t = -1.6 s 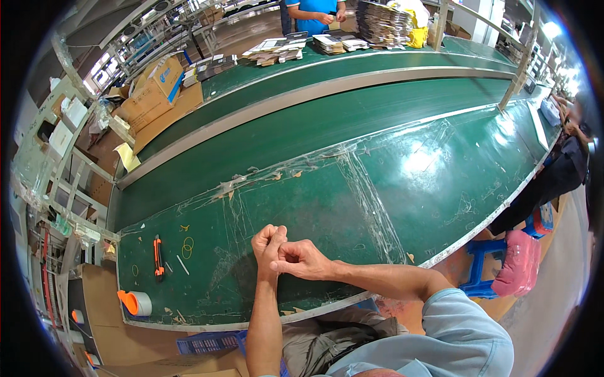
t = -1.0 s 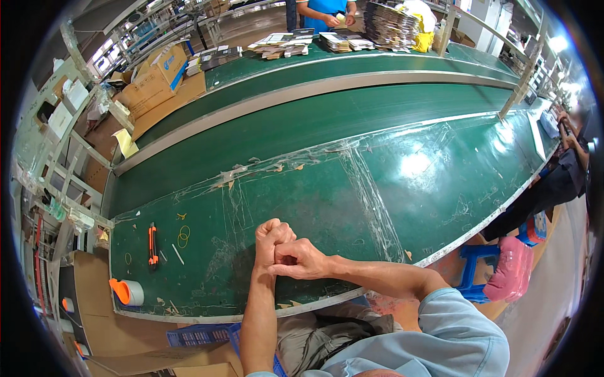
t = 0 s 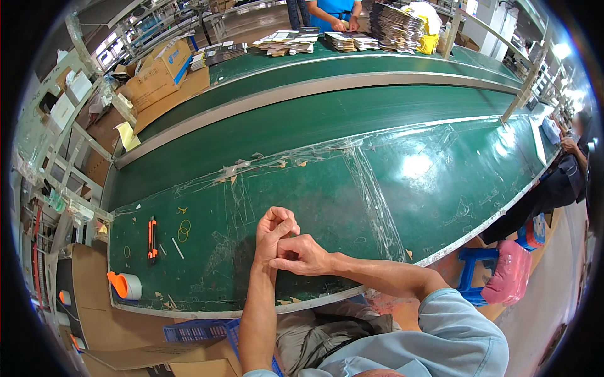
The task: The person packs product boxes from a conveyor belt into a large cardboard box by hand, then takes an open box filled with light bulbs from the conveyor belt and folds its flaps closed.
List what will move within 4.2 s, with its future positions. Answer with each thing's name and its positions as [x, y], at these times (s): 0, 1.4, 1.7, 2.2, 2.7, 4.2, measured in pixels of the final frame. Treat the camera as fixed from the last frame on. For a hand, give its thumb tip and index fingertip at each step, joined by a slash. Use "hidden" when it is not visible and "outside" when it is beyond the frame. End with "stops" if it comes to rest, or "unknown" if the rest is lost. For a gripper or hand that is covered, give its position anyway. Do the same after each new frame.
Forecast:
left hand: [291, 219]/[284, 218] [302, 241]/[312, 237] [298, 244]/[306, 240] [302, 237]/[309, 241] [301, 237]/[309, 241] [290, 231]/[304, 245]
right hand: [273, 265]/[288, 262] [277, 260]/[281, 256] [274, 267]/[274, 265] [277, 267]/[278, 252] [276, 266]/[281, 256] [279, 253]/[279, 239]

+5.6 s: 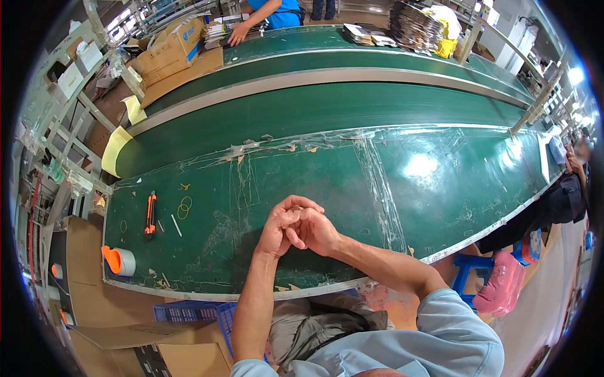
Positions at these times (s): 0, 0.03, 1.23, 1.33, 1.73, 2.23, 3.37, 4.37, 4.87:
left hand: [296, 214]/[311, 204] [296, 215]/[311, 205] [293, 209]/[309, 207] [292, 209]/[308, 207] [291, 214]/[306, 206] [289, 217]/[305, 205] [291, 220]/[297, 216] unknown
right hand: [293, 208]/[287, 222] [292, 210]/[287, 224] [293, 215]/[295, 226] [295, 214]/[296, 226] [296, 215]/[295, 226] [295, 219]/[290, 226] [298, 225]/[294, 229] [283, 227]/[283, 228] [287, 224]/[289, 227]

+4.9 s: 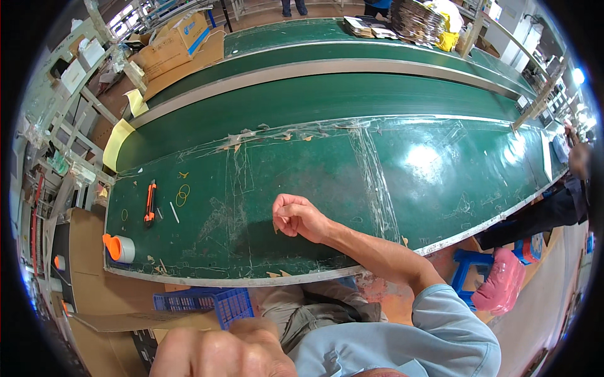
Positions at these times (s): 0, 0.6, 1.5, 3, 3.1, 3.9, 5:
left hand: outside outside outside/[397, 363] [394, 357]/[365, 353] [394, 363]/[361, 355] outside outside
right hand: [279, 210]/[280, 213] [278, 212]/[277, 214] [273, 215]/[277, 219] [273, 218]/[277, 221] stops

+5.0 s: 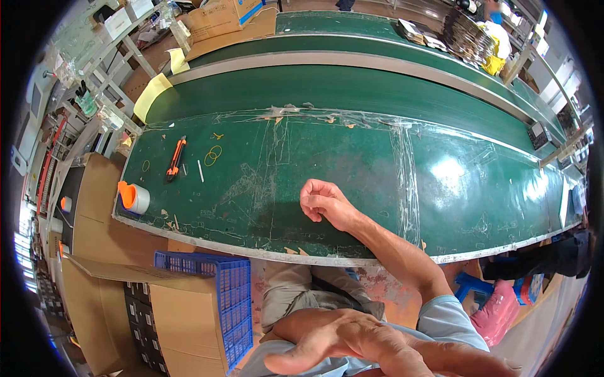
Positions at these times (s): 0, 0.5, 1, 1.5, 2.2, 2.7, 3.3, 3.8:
left hand: outside/[356, 355] [307, 368]/outside [302, 371]/[385, 370] outside/[407, 368] [382, 373]/[408, 360] outside/[375, 369] [330, 372]/[346, 368] [342, 367]/[364, 364]

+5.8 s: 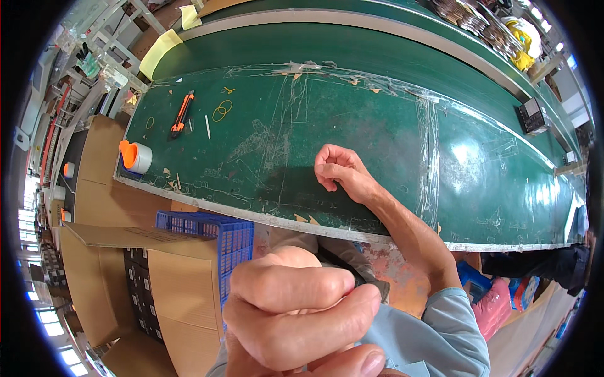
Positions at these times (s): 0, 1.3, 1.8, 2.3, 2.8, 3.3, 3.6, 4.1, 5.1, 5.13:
left hand: [375, 360]/[353, 349] [356, 119]/[348, 132] [358, 137]/[366, 154] [364, 142]/[362, 154] [364, 149]/[365, 153] [365, 149]/[354, 150] [364, 147]/[359, 143] [363, 150]/[356, 144] [359, 147]/[354, 143] [360, 146]/[355, 141]

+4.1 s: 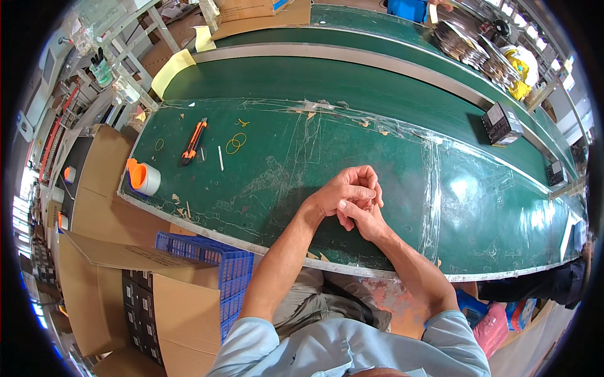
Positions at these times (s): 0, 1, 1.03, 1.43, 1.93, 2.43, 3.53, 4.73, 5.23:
black product box with white label: [502, 124] [502, 124] [502, 124] [502, 124] [502, 124] [502, 124] [502, 124] [439, 91] [430, 88]
left hand: [374, 193]/[367, 187] [371, 190]/[366, 186] [371, 189]/[366, 185] [374, 189]/[368, 183] [371, 192]/[366, 186] [372, 191]/[374, 191] [372, 187]/[361, 193] [360, 155]/[361, 164] [367, 152]/[366, 157]
right hand: [339, 200]/[344, 216] [338, 201]/[344, 217] [338, 202]/[344, 217] [338, 202]/[344, 218] [338, 203]/[343, 217] [338, 202]/[344, 218] [338, 202]/[343, 216] [434, 102]/[451, 79] [437, 93]/[453, 77]

